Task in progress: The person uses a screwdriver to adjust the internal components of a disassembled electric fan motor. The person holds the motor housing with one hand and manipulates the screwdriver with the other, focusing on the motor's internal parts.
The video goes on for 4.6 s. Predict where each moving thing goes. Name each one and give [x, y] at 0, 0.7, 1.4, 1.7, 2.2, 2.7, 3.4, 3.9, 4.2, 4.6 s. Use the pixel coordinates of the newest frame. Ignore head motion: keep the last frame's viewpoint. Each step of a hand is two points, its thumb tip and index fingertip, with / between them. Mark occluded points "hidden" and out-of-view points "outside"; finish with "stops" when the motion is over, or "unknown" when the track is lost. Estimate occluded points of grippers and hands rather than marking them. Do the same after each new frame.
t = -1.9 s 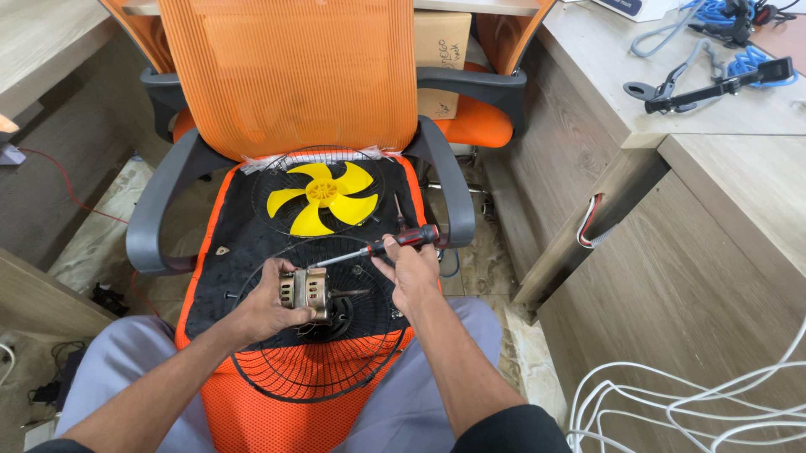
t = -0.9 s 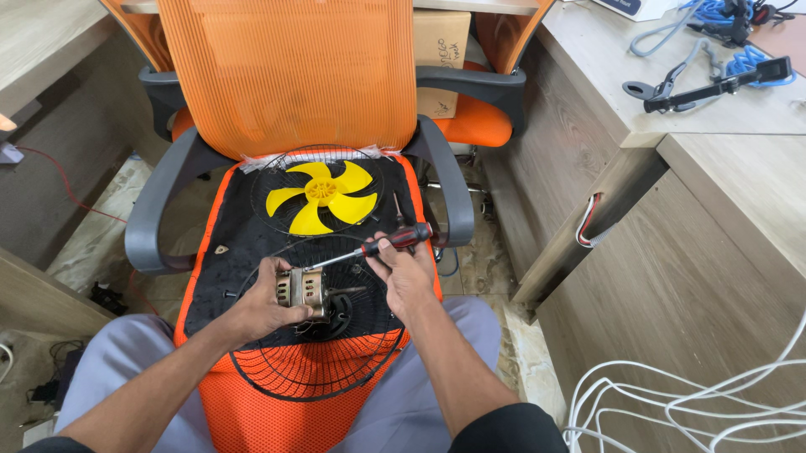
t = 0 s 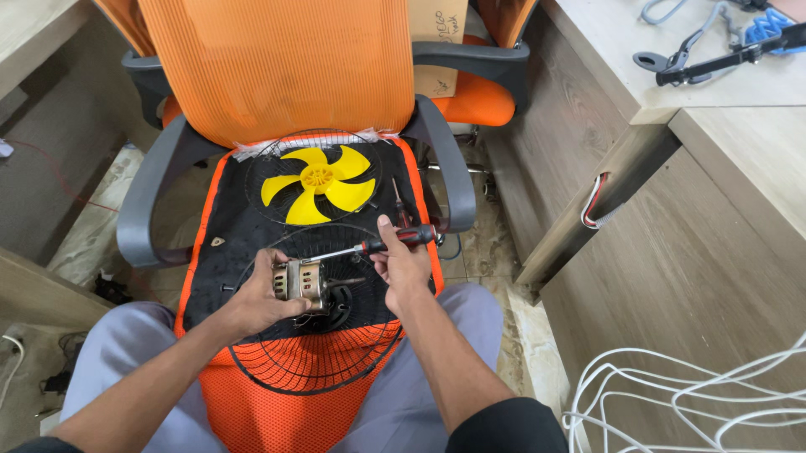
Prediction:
metal fan motor: [298, 284] [297, 294] [309, 301] [312, 299] [314, 289] [314, 296] stops
large red and black screwdriver: [371, 247] [369, 266] [380, 260] [384, 255] [386, 249] [385, 252] [388, 251] [382, 250] [378, 241] [386, 252]
left hand: [313, 304]/[290, 256] [310, 311]/[289, 266] [315, 319]/[296, 274] [315, 320]/[300, 274] [319, 311]/[305, 257] [316, 319]/[305, 267] stops
right hand: [381, 220]/[390, 232] [380, 252]/[391, 253] [394, 252]/[409, 247] [395, 243]/[405, 240] [395, 246]/[402, 241] [393, 239]/[401, 241] [389, 240]/[402, 243] [391, 230]/[404, 232] [387, 232]/[400, 225] [397, 240]/[407, 235]

